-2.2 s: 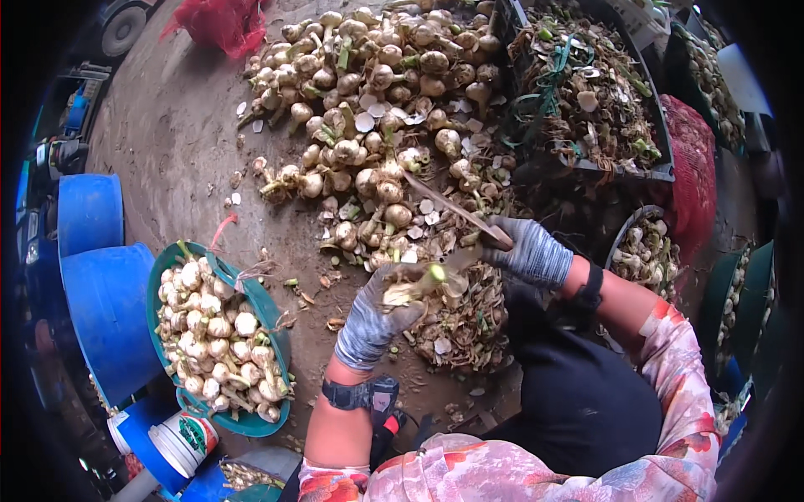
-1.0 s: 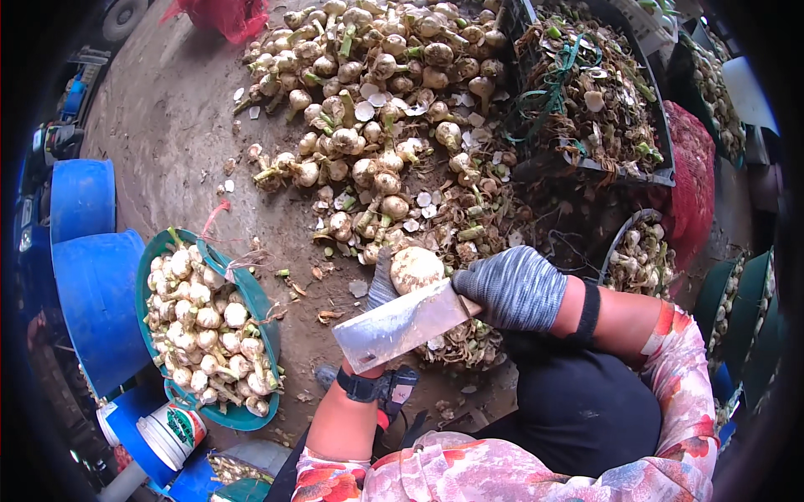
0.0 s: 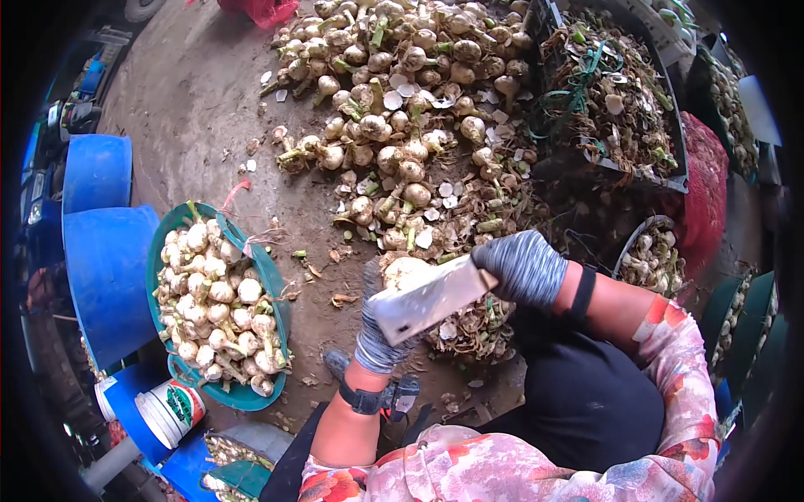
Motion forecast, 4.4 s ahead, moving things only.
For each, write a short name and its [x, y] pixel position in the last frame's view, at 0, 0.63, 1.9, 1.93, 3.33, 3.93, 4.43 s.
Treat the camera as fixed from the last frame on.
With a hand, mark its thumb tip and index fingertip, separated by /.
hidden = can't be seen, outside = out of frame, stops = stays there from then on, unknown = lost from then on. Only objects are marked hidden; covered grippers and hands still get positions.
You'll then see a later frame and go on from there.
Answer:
steel cleaver: [431, 299] [481, 204] [406, 308] [407, 309] [424, 246] [490, 210] [480, 219]
garlic bulb: [407, 275] [181, 331] hidden hidden hidden hidden hidden
garlic bulb: [362, 210] [362, 210] [412, 260] [413, 261] [443, 276] [201, 311] hidden
left hand: [425, 307]/[427, 274] [214, 320]/[175, 323] [415, 303]/[413, 276] [418, 302]/[415, 274] [441, 264]/[439, 242] [233, 297]/[214, 289] [397, 243]/[380, 219]
right hand: [490, 279]/[482, 268] [521, 235]/[519, 224] [477, 292]/[468, 279] [478, 289]/[470, 276] [461, 288]/[460, 252] [521, 244]/[526, 233] [508, 253]/[516, 243]

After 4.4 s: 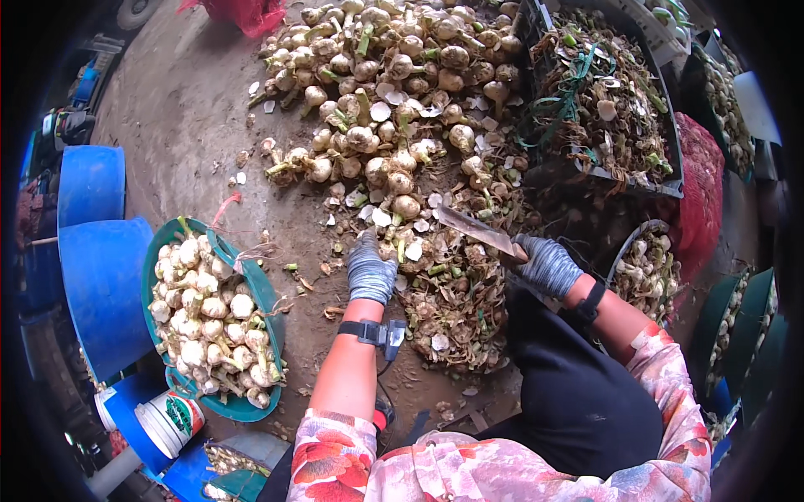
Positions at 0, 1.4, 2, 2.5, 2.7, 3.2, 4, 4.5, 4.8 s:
steel cleaver: [475, 230] [420, 295] [409, 236] [430, 228] [427, 258] [416, 322] [469, 216] [479, 234] [465, 244]
garlic bulb: [381, 250] [424, 314] [429, 291] [428, 267] [435, 284] [426, 274] [205, 331] hidden hidden
garlic bulb: hidden [406, 238] [406, 238] [406, 238] [406, 238] [406, 238] [406, 238] [408, 233] [414, 262]
left hand: [392, 253]/[375, 229] [430, 305]/[429, 287] [450, 296]/[424, 261] [427, 280]/[440, 250] [454, 289]/[441, 250] [417, 315]/[423, 287] [190, 336]/[200, 311] [410, 231]/[385, 216] [415, 254]/[413, 247]
right hand: [503, 263]/[511, 253] [474, 305]/[473, 287] [448, 293]/[455, 265] [452, 285]/[457, 261] [474, 283]/[475, 263] [489, 300]/[478, 288] [507, 247]/[511, 232] [507, 263]/[513, 249] [501, 266]/[508, 253]

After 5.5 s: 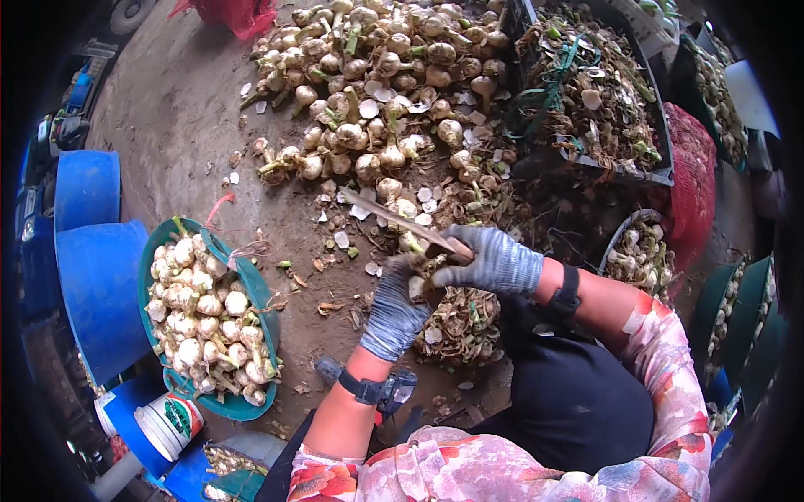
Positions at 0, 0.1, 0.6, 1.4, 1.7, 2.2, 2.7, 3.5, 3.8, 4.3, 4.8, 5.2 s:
steel cleaver: [402, 222] [407, 210] [415, 276] [417, 308] [463, 227] [469, 205] [454, 220] [415, 287] [429, 297] [427, 198] [399, 267] [446, 229]
garlic bulb: [418, 284] [412, 277] [402, 257] [405, 277] [320, 301] hidden hidden hidden hidden hidden hidden hidden
garlic bulb: [389, 190] [389, 190] [389, 190] [389, 190] [389, 190] [389, 190] [401, 197] [419, 245] [424, 256] [399, 275] [416, 291] [300, 310]
left hand: [439, 288]/[422, 259] [432, 275]/[412, 247] [421, 283]/[416, 256] [408, 296]/[416, 274] [302, 308]/[305, 281] [357, 224]/[342, 214] [401, 225]/[390, 200] [428, 288]/[417, 252] [420, 281]/[428, 257] [435, 284]/[391, 245] [433, 284]/[433, 256] [305, 284]/[320, 270]
right hand: [439, 276]/[447, 250] [435, 271]/[444, 250] [466, 285]/[467, 267] [469, 294]/[457, 276] [501, 251]/[495, 233] [499, 241]/[502, 230] [487, 250]/[494, 235] [473, 279]/[464, 264] [476, 278]/[471, 265] [448, 248]/[452, 239] [447, 297]/[446, 263] [485, 263]/[491, 253]

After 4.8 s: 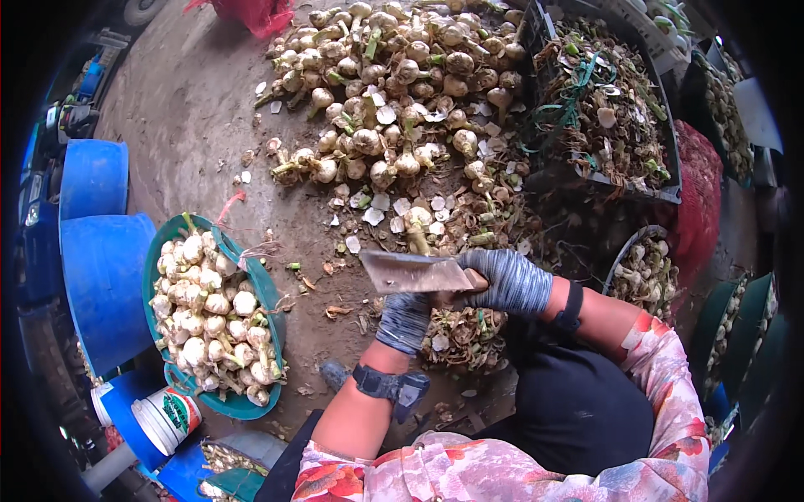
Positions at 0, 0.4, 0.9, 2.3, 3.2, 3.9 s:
steel cleaver: [417, 272] [463, 238] [480, 225] [464, 223] [503, 200] [413, 329]
garlic bulb: [433, 296] [338, 302] hidden hidden hidden hidden
garlic bulb: [418, 220] [418, 220] [418, 220] [431, 259] [435, 289] [426, 279]
left hand: [447, 291]/[448, 264] [326, 284]/[340, 271] [373, 230]/[369, 220] [457, 285]/[444, 245] [470, 314]/[437, 262] [437, 320]/[425, 283]
right hand: [462, 303]/[462, 271] [499, 273]/[505, 263] [506, 263]/[515, 253] [490, 272]/[495, 247] [522, 237]/[526, 224] [485, 314]/[478, 301]

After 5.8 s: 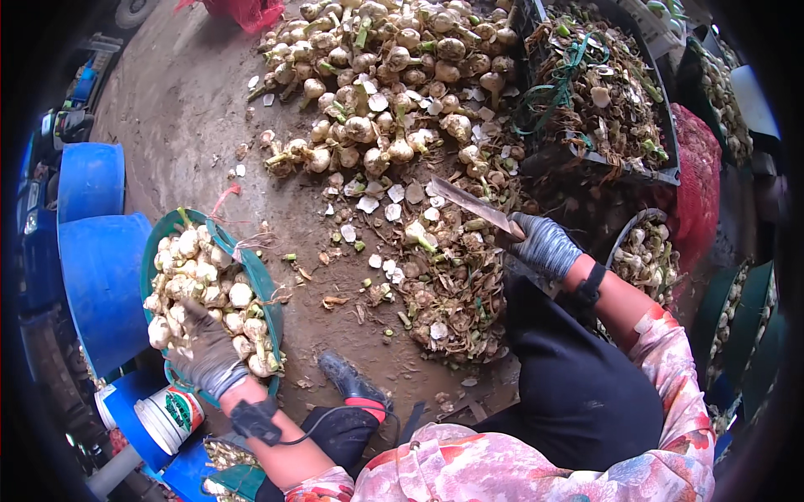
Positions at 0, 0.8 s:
steel cleaver: [474, 206] [433, 253]
garlic bulb: [165, 330] [187, 349]
left hand: [167, 331]/[170, 301] [424, 252]/[425, 234]
right hand: [498, 247]/[506, 235] [480, 270]/[484, 253]

